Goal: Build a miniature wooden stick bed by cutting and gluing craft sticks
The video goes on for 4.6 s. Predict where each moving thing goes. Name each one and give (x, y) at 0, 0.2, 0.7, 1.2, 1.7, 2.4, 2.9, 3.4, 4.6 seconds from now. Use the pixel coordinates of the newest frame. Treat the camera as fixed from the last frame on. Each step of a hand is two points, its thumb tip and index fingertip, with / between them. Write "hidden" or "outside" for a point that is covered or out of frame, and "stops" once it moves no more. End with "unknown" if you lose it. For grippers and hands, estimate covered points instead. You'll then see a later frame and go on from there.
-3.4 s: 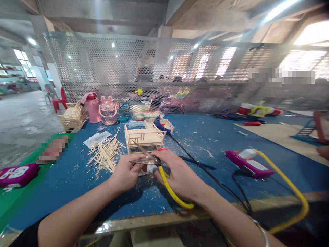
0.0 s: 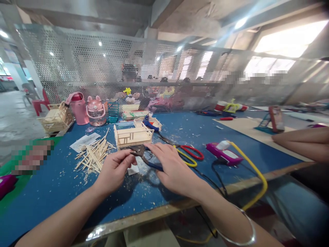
blue-handled cutting pliers: (148, 156) (148, 156) (148, 159) (145, 153) (145, 155) (144, 157) (143, 154) (148, 158) (177, 197)
left hand: (134, 155)/(136, 164) (134, 156)/(135, 166) (135, 160)/(135, 170) (133, 151)/(135, 159) (133, 154)/(135, 165) (132, 155)/(132, 166) (130, 153)/(130, 163) (134, 153)/(133, 164) (137, 153)/(138, 154)
right hand: (159, 169)/(144, 146) (159, 169)/(144, 147) (158, 169)/(142, 153) (155, 165)/(140, 141) (155, 167)/(140, 143) (154, 166)/(140, 148) (152, 160)/(140, 147) (154, 165)/(142, 160) (188, 150)/(181, 140)

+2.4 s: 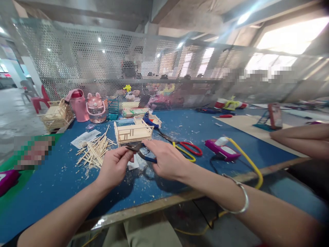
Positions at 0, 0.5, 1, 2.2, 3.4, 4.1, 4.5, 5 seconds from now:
scissors with yellow and red handles: (182, 148) (182, 148) (182, 148) (183, 144) (155, 162) (153, 161) (152, 161) (158, 158)
blue-handled cutting pliers: (144, 152) (143, 150) (148, 153) (176, 189) stops
short wooden stick piece: (129, 150) (129, 148) (133, 149) (135, 148) (135, 155) hidden hidden (138, 153)
left hand: (133, 151)/(132, 162) (131, 148)/(131, 158) (135, 149)/(134, 160) (137, 149)/(138, 150) (137, 156)/(137, 167) (137, 152)/(142, 159) (136, 152)/(138, 164) (139, 154)/(140, 163)
right hand: (154, 161)/(141, 144) (152, 156)/(140, 144) (153, 161)/(142, 156) (188, 147)/(181, 137) (156, 162)/(145, 159) (144, 168)/(142, 151) (142, 165)/(140, 153) (147, 161)/(148, 161)

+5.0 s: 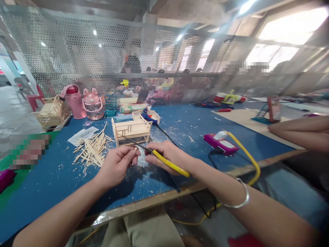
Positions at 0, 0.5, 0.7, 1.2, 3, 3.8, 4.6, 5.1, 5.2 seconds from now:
scissors with yellow and red handles: (156, 154) (153, 157) (155, 157) (180, 144) hidden (197, 139) stops
short wooden stick piece: (136, 149) (133, 153) (138, 152) hidden (111, 133) (108, 133) (109, 134) (114, 142) (112, 139)
miniature wooden stick bed: (131, 130) (131, 130) (131, 130) (131, 130) (134, 132) (135, 135) (135, 135) stops
blue hot glue gun: (148, 117) (148, 117) (148, 117) (148, 117) (148, 115) (162, 109) (198, 112) (155, 119) (157, 121)
left hand: (137, 150)/(139, 160) (134, 150)/(140, 153) (138, 151)/(140, 159) (138, 157)/(145, 150) (121, 139)/(114, 139) (118, 137)/(110, 140) (119, 139)/(110, 141) (120, 146)/(113, 149) (120, 144)/(112, 148)
right hand: (145, 158)/(146, 157) (142, 168)/(142, 150) (145, 160)/(147, 155) (184, 144)/(181, 141) (147, 120)/(149, 115) (163, 116)/(159, 116) (190, 117)/(189, 117) (164, 122)/(163, 113) (182, 124)/(181, 119)

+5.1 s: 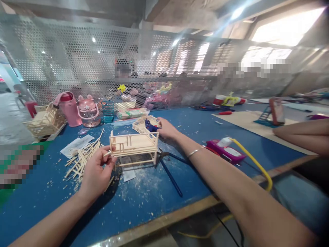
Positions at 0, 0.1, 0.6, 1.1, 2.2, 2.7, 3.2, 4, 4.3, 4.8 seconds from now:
scissors with yellow and red handles: (198, 151) (198, 151) (195, 152) (166, 160) stops
short wooden stick piece: (107, 154) (105, 151) (104, 149) (104, 149) (96, 145) stops
miniature wooden stick bed: (134, 148) (132, 147) (131, 147) (131, 146) (128, 143) (125, 144) stops
blue hot glue gun: (152, 126) (154, 129) (154, 129) (156, 129) (163, 137) (143, 152) (141, 151) (141, 149) (145, 150) (146, 150)
left hand: (114, 158)/(106, 163) (114, 156)/(105, 162) (114, 156)/(108, 157) (114, 154)/(107, 156) (112, 150)/(98, 154) stops
right hand: (162, 128)/(161, 119) (181, 130)/(179, 125) (197, 147)/(194, 142) (166, 134)/(163, 128) (162, 147)/(162, 149) (151, 154)/(144, 164) (147, 154)/(142, 164) (146, 155)/(145, 164) (150, 154)/(149, 162) (151, 155)/(151, 163)

